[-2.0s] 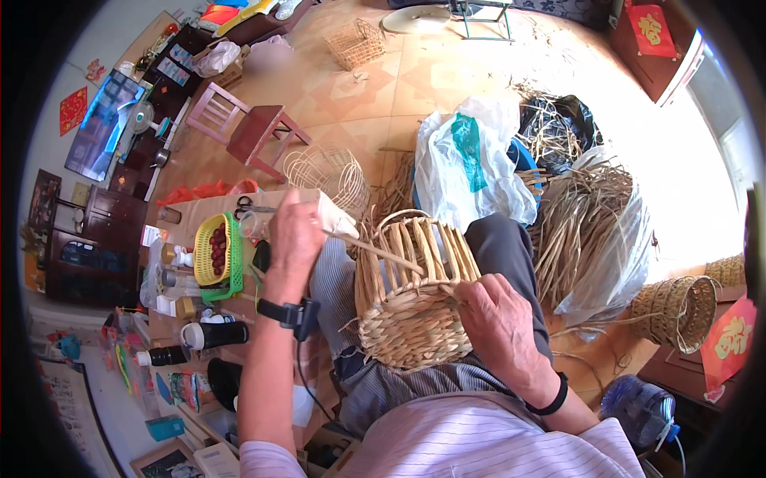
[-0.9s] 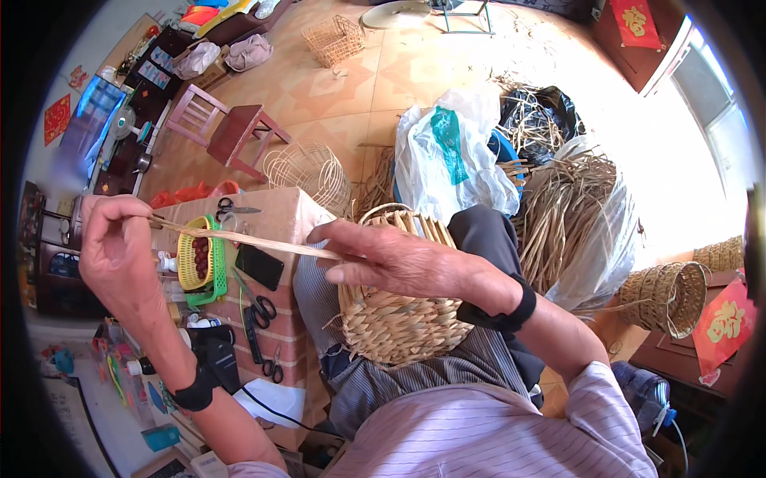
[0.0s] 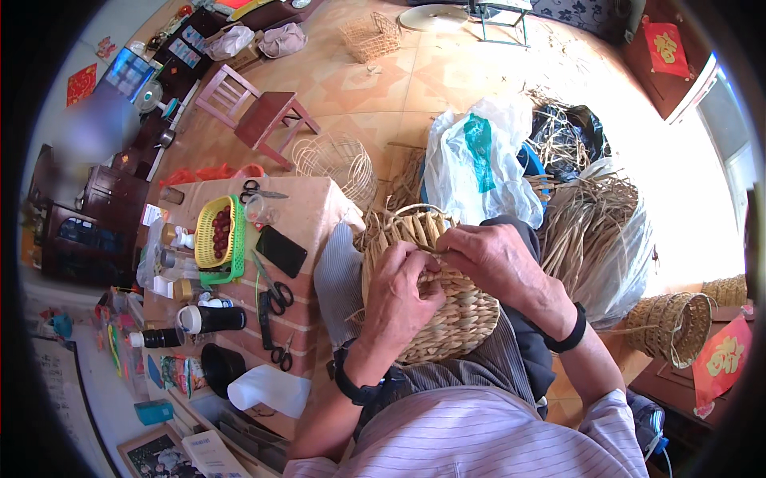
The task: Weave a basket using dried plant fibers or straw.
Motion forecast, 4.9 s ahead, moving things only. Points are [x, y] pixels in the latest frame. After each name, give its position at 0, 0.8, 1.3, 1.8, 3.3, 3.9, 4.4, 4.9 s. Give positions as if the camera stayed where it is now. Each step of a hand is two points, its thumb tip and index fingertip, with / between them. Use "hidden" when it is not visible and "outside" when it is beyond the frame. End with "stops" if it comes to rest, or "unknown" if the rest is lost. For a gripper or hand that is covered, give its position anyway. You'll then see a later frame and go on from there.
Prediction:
long dried straw strand: [431, 255] [442, 269] [439, 280] [440, 278] [453, 262] [407, 329] [374, 308] [332, 330]
left hand: [433, 283]/[431, 266] [443, 283]/[432, 263] [438, 295]/[431, 277] [433, 295]/[438, 286] [432, 315]/[432, 301] [372, 374]/[363, 366] [285, 312]/[279, 314] [247, 350]/[255, 345]
right hand: [448, 258]/[449, 251] [455, 274]/[450, 272] [448, 277]/[438, 277] [443, 278]/[442, 278] [424, 240]/[427, 238] [450, 258]/[448, 256] [452, 265]/[447, 259] [397, 318]/[391, 287]

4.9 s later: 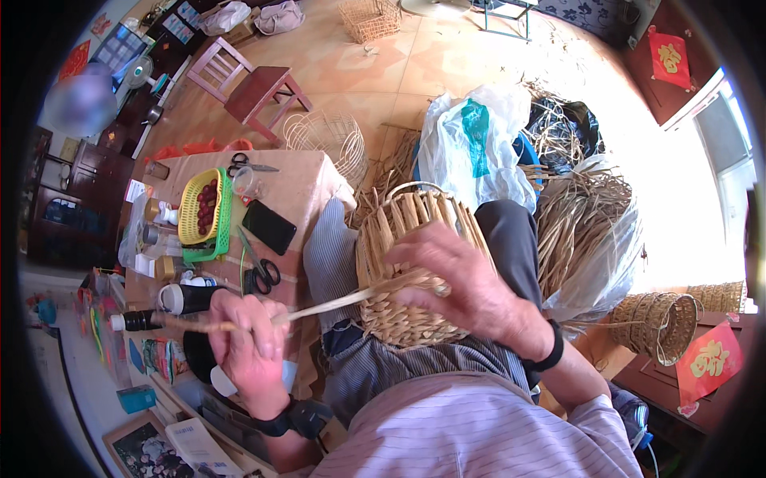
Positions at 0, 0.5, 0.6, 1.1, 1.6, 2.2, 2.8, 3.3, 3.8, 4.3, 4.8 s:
long dried straw strand: [329, 306] [529, 244] [548, 237] [509, 279] [443, 302] [438, 304] [438, 304] [437, 306] [445, 304] [440, 303] [437, 306]
left hand: [236, 327]/[245, 322] [369, 273]/[368, 253] [385, 269]/[386, 254] [402, 274]/[403, 252] [403, 256]/[406, 241] [405, 254]/[421, 230] [406, 255]/[424, 234] [405, 260]/[421, 240] [392, 258]/[400, 227] [399, 271]/[405, 249] [401, 268]/[411, 243]
right hand: [398, 295]/[393, 261] [646, 170]/[629, 194] [671, 170]/[659, 172] [548, 244]/[545, 240] [438, 277]/[440, 267] [438, 284]/[432, 269] [443, 281]/[438, 267] [446, 290]/[433, 269] [452, 285]/[440, 265] [453, 279]/[447, 266] [443, 282]/[431, 262]

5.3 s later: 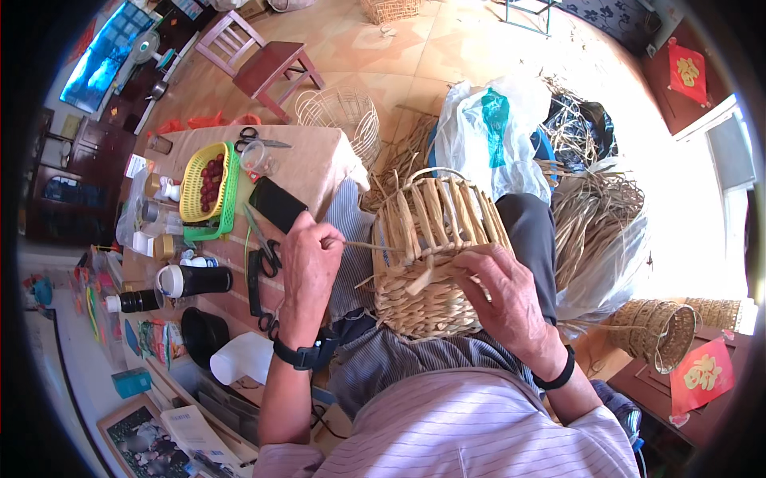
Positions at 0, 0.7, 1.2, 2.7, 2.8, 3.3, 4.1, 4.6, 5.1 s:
woven straw basket with handles: [438, 257] [441, 258] [445, 258] [454, 258] [450, 258] [447, 248] [436, 246] [439, 246] [437, 239]
long dried straw strand: [377, 249] [333, 257] [408, 269] [356, 211] [381, 208] [522, 269] [454, 239] [450, 242] [477, 275]
left hand: [333, 237]/[338, 238] [264, 261]/[266, 263] [389, 276]/[376, 243] [430, 255]/[417, 245] [428, 254]/[417, 240] [442, 302]/[436, 289] [448, 297]/[449, 275] [452, 293]/[453, 283] [441, 294]/[444, 281]
right hand: [459, 281]/[458, 263] [475, 261]/[474, 257] [425, 287]/[427, 273] [485, 256]/[492, 241] [461, 257]/[475, 221] [475, 288]/[479, 278] [449, 219]/[456, 233] [452, 232]/[455, 234] [507, 275]/[502, 263]

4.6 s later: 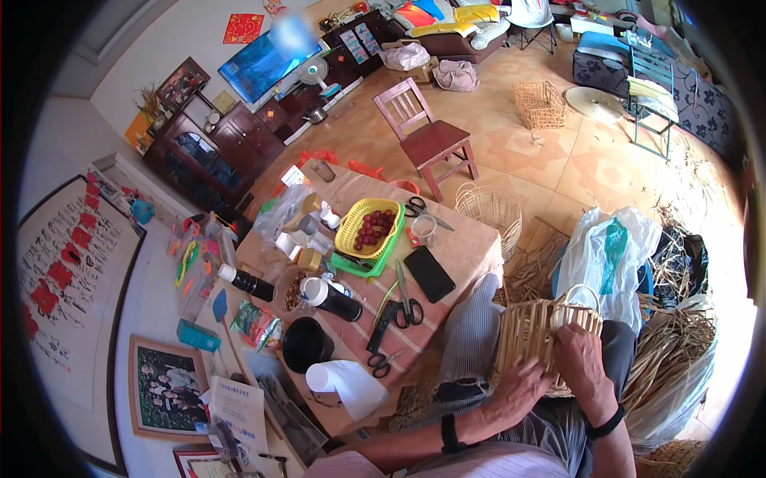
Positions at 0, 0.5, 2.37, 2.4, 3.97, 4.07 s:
woven straw basket with handles: [546, 347] [548, 340] [541, 373] [542, 374] [543, 354] [543, 355]
long dried straw strand: [554, 347] [565, 377] hidden hidden hidden hidden
left hand: [540, 387]/[544, 380] [533, 385]/[539, 375] [461, 385]/[463, 380] [458, 376]/[459, 373] [482, 325]/[494, 311] [484, 326]/[493, 321]
right hand: [559, 338]/[560, 341] [587, 383]/[587, 372] [550, 465]/[563, 450] [551, 465]/[563, 450] [540, 361]/[542, 352] [540, 369]/[541, 359]

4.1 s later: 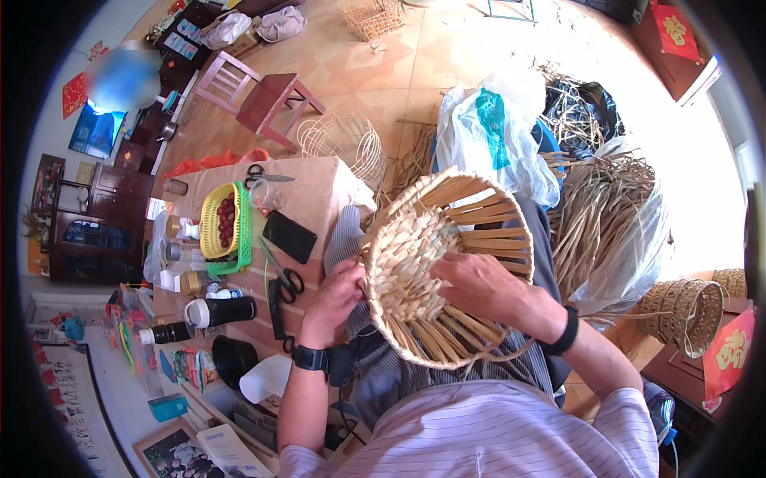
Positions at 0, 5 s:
woven straw basket with handles: [443, 269] [464, 278]
left hand: [365, 265]/[377, 253] [439, 369]/[429, 363]

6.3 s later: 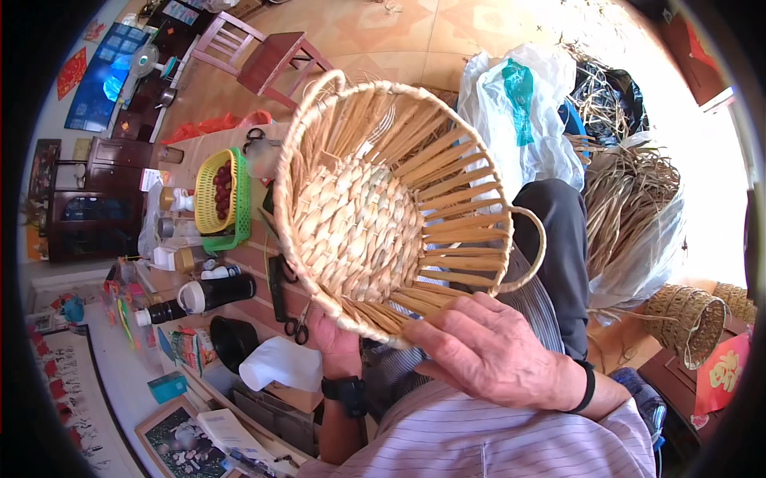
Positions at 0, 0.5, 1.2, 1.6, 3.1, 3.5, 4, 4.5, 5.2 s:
woven straw basket with handles: [389, 215] [410, 249] [414, 254] [427, 269] [460, 279] [459, 276] [462, 283] [482, 279] [457, 294]
left hand: [311, 301]/[318, 277] [336, 314]/[334, 291] [347, 321]/[341, 298] [356, 329]/[352, 300] [392, 301]/[380, 225] [389, 294]/[376, 224] [396, 312]/[384, 238] [413, 293]/[396, 230] [390, 308]/[370, 240]
right hand: [428, 379]/[415, 331] [413, 389]/[378, 360] [417, 394]/[384, 365] [458, 401]/[428, 379] [455, 308]/[449, 302] [436, 300]/[438, 298] [421, 271]/[429, 267] [423, 244]/[416, 227] [547, 221]/[551, 226]

